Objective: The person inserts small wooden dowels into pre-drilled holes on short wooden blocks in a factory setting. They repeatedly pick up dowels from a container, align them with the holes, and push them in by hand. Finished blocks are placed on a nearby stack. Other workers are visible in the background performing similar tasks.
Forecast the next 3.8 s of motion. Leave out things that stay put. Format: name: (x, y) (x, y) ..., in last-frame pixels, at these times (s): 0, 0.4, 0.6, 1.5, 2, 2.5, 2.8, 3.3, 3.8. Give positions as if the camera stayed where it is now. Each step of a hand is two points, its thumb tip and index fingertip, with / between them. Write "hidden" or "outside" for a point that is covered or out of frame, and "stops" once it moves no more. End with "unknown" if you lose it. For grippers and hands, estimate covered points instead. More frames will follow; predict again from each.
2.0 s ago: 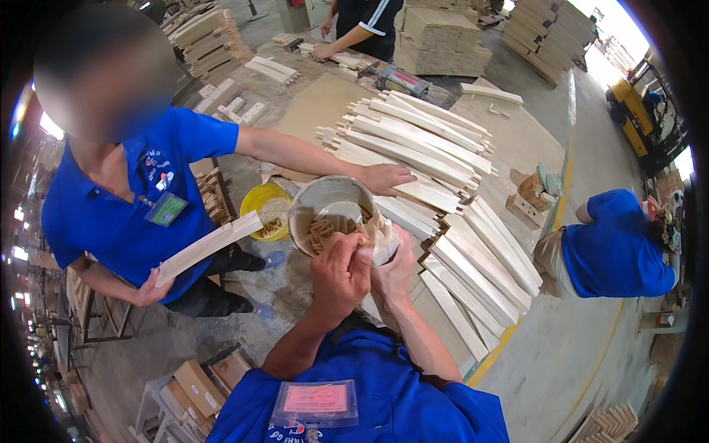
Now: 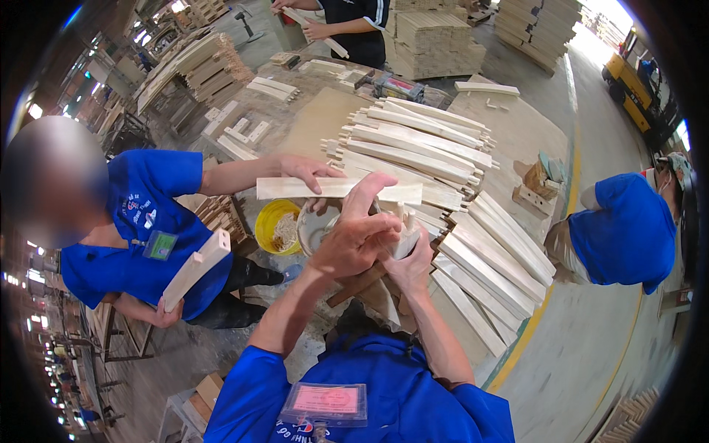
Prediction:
pair of curved wooden legs: (401, 235) (402, 239) (400, 238) (391, 256) (393, 259) (413, 259) (425, 260) (445, 260) (467, 285)
flat brown wooden beating stick: (354, 288) (354, 288) (354, 288) (354, 288) (354, 288) (354, 288) (354, 288) (354, 288) (389, 260)
small wooden dowel: hidden hidden (398, 219) (384, 224) (401, 232) hidden hidden hidden hidden
left hand: (393, 237)/(397, 229) (393, 224)/(395, 219) (393, 228)/(392, 224) (374, 245)/(380, 240) (397, 262)/(401, 254) (419, 211)/(426, 201) (437, 215)/(436, 197) (377, 297)/(370, 289) (358, 308)/(356, 277)
right hand: (375, 245)/(407, 219) (375, 243)/(401, 220) (373, 243)/(399, 221) (367, 260)/(392, 229) (378, 263)/(406, 239) (408, 245)/(426, 222) (410, 236)/(423, 211) (416, 262)/(439, 242) (447, 290)/(467, 265)

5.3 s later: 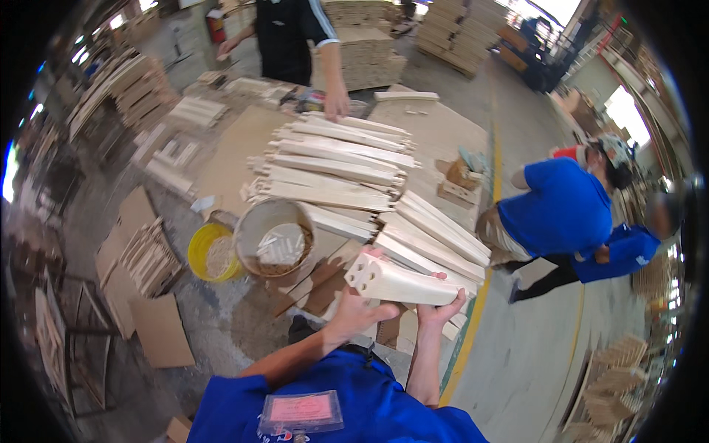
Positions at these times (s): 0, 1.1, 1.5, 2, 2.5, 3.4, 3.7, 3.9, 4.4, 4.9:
pair of curved wooden legs: (404, 284) (374, 282) (368, 274) (346, 266) (344, 270) (345, 250) (378, 257) (378, 258) (382, 270) (370, 261)
small wooden dowel: hidden hidden hidden (332, 225) (315, 213) (284, 189) (209, 187) hidden hidden hidden
left hand: (392, 304)/(374, 258) (268, 270)/(270, 267) (280, 235)/(283, 236) (333, 223)/(332, 220) (345, 241)/(338, 236) (299, 195)/(302, 190) (218, 183)/(221, 183) (220, 207)/(221, 209) (257, 184)/(258, 185) (284, 274)/(286, 273)
right hand: (463, 288)/(447, 273) (349, 298)/(364, 266) (346, 294)/(361, 257) (327, 285)/(342, 246) (327, 282)/(342, 246) (331, 270)/(343, 237) (358, 275)/(368, 244) (369, 270)/(380, 239) (372, 274)/(394, 247) (342, 268)/(362, 245)

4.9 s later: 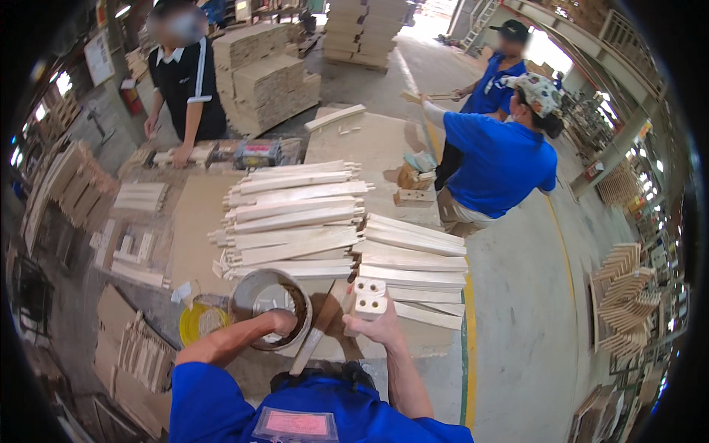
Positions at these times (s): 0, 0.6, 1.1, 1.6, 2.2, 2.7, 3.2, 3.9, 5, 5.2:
pair of curved wooden legs: (368, 301) (342, 295) (329, 306) (324, 313) (332, 309) (320, 314) (322, 311) (362, 291) (339, 284) (336, 289)
small wooden dowel: hidden (265, 296) (304, 289) (312, 302) (260, 275) (305, 292) (310, 290) (356, 259) (335, 255) (328, 258)
left hand: (286, 332)/(287, 330) (276, 300)/(277, 293) (306, 287)/(304, 284) (310, 304)/(307, 301) (248, 272)/(255, 264) (311, 300)/(311, 290) (317, 294)/(312, 288) (286, 334)/(281, 331) (317, 271)/(318, 267) (323, 275)/(319, 268)
right hand: (346, 318)/(355, 290) (329, 318)/(339, 284) (315, 329)/(324, 292) (313, 332)/(318, 297) (319, 326)/(328, 294) (311, 331)/(316, 296) (309, 323)/(316, 289) (344, 300)/(358, 271) (320, 295)/(344, 274) (317, 297)/(339, 270)

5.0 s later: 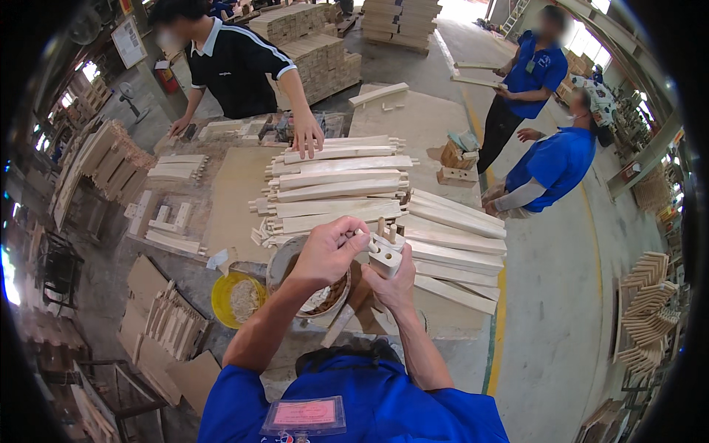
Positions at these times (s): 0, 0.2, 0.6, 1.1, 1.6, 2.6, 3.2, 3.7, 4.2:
pair of curved wooden legs: (383, 256) (380, 260) (378, 266) (395, 264) (405, 269) (413, 271) (402, 257) (395, 258) (416, 265)
small wooden dowel: (367, 241) (367, 238) (373, 246) (388, 244) (400, 250) (409, 247) hidden hidden hidden
small wooden dowel: hidden hidden hidden hidden hidden (313, 267) (403, 257) hidden hidden
left hand: (365, 238)/(366, 235) (371, 243)/(366, 236) (375, 250)/(373, 244) (321, 299)/(318, 291) (312, 307)/(314, 308) (314, 271)/(314, 263) (399, 259)/(398, 251) (405, 258)/(400, 250) (359, 285)/(353, 272)
right hand: (364, 265)/(389, 246) (360, 267)/(384, 242) (358, 268)/(384, 243) (375, 268)/(398, 248) (383, 271)/(406, 252) (393, 269)/(414, 250) (378, 265)/(401, 243) (373, 272)/(394, 244) (391, 267)/(404, 247)

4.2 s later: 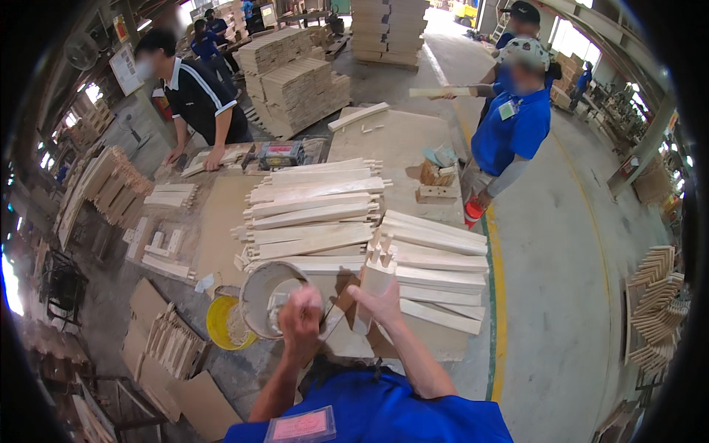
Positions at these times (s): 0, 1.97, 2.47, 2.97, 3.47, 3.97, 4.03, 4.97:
pair of curved wooden legs: (374, 286) (318, 202) (316, 183) (315, 189) stops
pair of curved wooden legs: hidden hidden hidden (419, 265) (424, 270) (375, 274) (379, 281) (356, 301)
flat brown wooden beating stick: (338, 310) (225, 277) (235, 313) (344, 334) (328, 313) (300, 304) stops
left hand: (318, 307)/(311, 294) (253, 336)/(246, 332) (243, 358)/(232, 355) (322, 376)/(313, 362) (327, 353)/(316, 337) (370, 313)/(352, 276) (370, 312)/(356, 277) (293, 295)/(290, 290)
right hand: (350, 288)/(365, 268) (322, 230)/(329, 179) (275, 198)/(287, 182) (374, 221)/(382, 219) (403, 287)/(401, 249) (379, 317)/(361, 268) (375, 313)/(363, 268) (345, 319)/(357, 287)

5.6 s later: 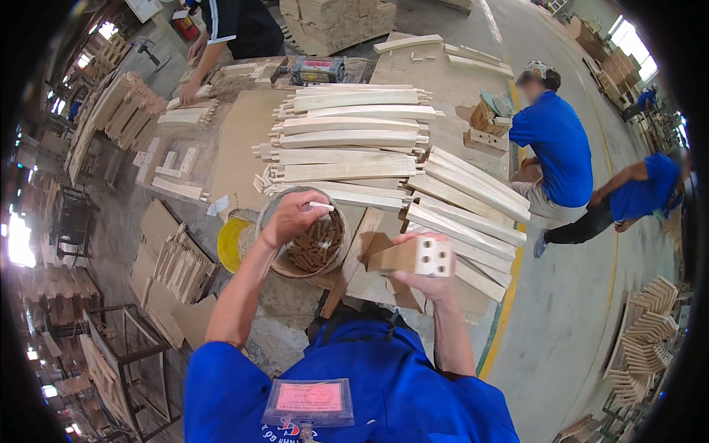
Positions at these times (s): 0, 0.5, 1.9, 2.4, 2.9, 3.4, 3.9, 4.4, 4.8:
pair of curved wooden legs: (415, 257) (369, 263) (378, 250) (362, 246) (347, 244) (355, 240) (385, 242) (378, 239) (369, 244)
small wooden dowel: (320, 206) (361, 245) (373, 226) (348, 217) (329, 219) (340, 214) (385, 215) (375, 209) (359, 213)
small wooden dowel: hidden hidden hidden (335, 228) (320, 235) (336, 229) (376, 227) (367, 221) (352, 225)
left hand: (326, 210)/(328, 208) (357, 237)/(353, 235) (322, 237)/(319, 234) (325, 231)/(330, 221) (328, 240)/(328, 232) (343, 232)/(339, 224) (318, 231)/(314, 226) (324, 232)/(318, 224) (300, 189)/(302, 183)
right hand: (395, 275)/(416, 238) (350, 276)/(362, 243) (356, 263)/(376, 232) (339, 261)/(361, 228) (329, 260)/(345, 225) (334, 250)/(354, 220) (360, 254)/(384, 228) (355, 252)/(380, 225) (346, 256)/(373, 224)

